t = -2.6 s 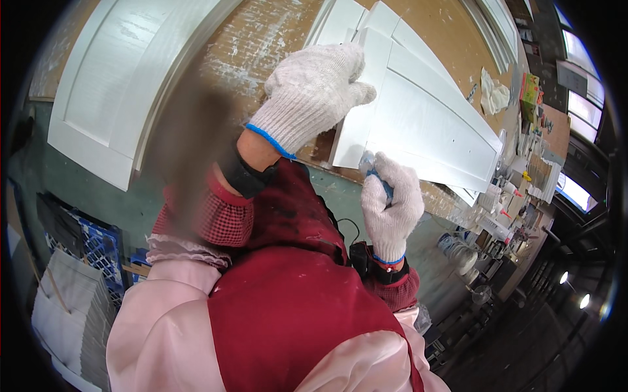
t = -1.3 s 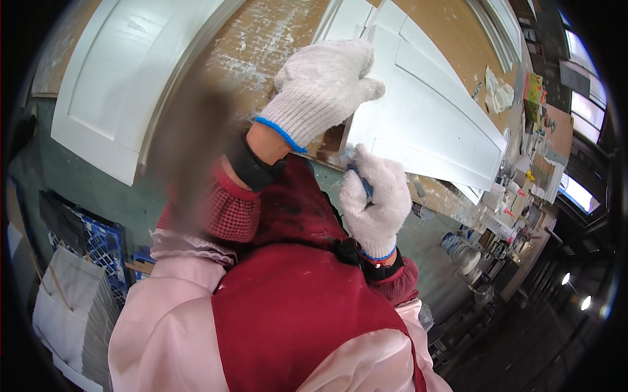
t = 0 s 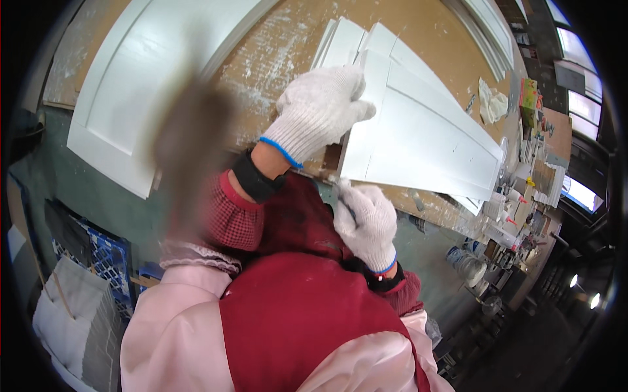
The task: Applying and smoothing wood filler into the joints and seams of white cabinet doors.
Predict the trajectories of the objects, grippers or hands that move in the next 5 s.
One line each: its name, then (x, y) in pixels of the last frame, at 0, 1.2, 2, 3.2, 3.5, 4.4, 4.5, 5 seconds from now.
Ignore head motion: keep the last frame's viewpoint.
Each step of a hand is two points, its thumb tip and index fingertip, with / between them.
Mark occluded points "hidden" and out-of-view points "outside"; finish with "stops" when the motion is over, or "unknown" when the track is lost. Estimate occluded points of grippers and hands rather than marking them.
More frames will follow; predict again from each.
blue-handled putty scraper: (342, 196) (405, 69) (384, 44) (396, 100) (393, 114) (392, 115) (390, 120) (386, 136)
white panelled cabinet door: (422, 135) (429, 131) (417, 124) (436, 128) stops
left hand: (368, 108)/(346, 90) (350, 122)/(331, 112) (354, 128)/(333, 114) (349, 120)/(331, 110) stops
right hand: (343, 201)/(341, 181) (406, 76)/(407, 52) (385, 48)/(381, 28) (398, 103)/(399, 89) (395, 117)/(395, 103) (395, 118)/(395, 105) (392, 124)/(392, 110) (387, 141)/(387, 125)

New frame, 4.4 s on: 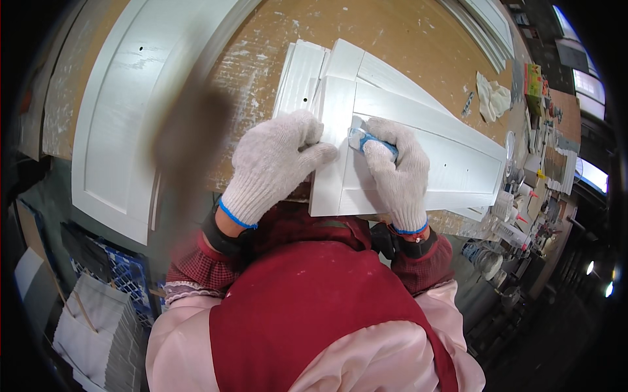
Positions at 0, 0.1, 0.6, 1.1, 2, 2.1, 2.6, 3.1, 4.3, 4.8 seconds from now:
blue-handled putty scraper: (369, 140) (367, 146) (364, 164) (361, 179) (357, 194) (354, 195) (354, 204) (384, 121) (378, 85) (372, 98)
left hand: (327, 152)/(304, 145) (326, 151)/(303, 144) (325, 150)/(301, 145) (325, 148)/(303, 143) (325, 149)/(303, 143) (324, 148)/(300, 143) (326, 147)/(302, 140) (327, 140)/(307, 96) (328, 148)/(311, 94) (330, 146)/(313, 88)
right hand: (371, 144)/(373, 127) (369, 151)/(370, 133) (363, 170)/(364, 151) (361, 184)/(359, 166) (353, 201)/(356, 179) (351, 203)/(353, 181) (351, 210)/(353, 191) (380, 126)/(387, 109) (374, 87)/(381, 72) (369, 102)/(373, 86)

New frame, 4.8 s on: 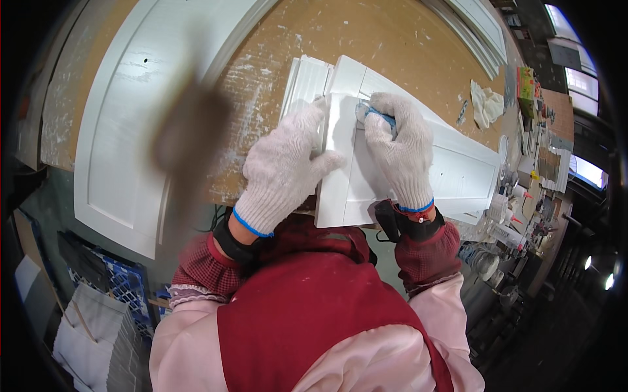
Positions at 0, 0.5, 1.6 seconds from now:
blue-handled putty scraper: (373, 113) (396, 125) (386, 144)
left hand: (332, 160)/(316, 103) (328, 160)/(311, 108) (347, 171)/(353, 105)
right hand: (371, 117)/(374, 101) (395, 131)/(397, 116) (384, 155)/(388, 128)

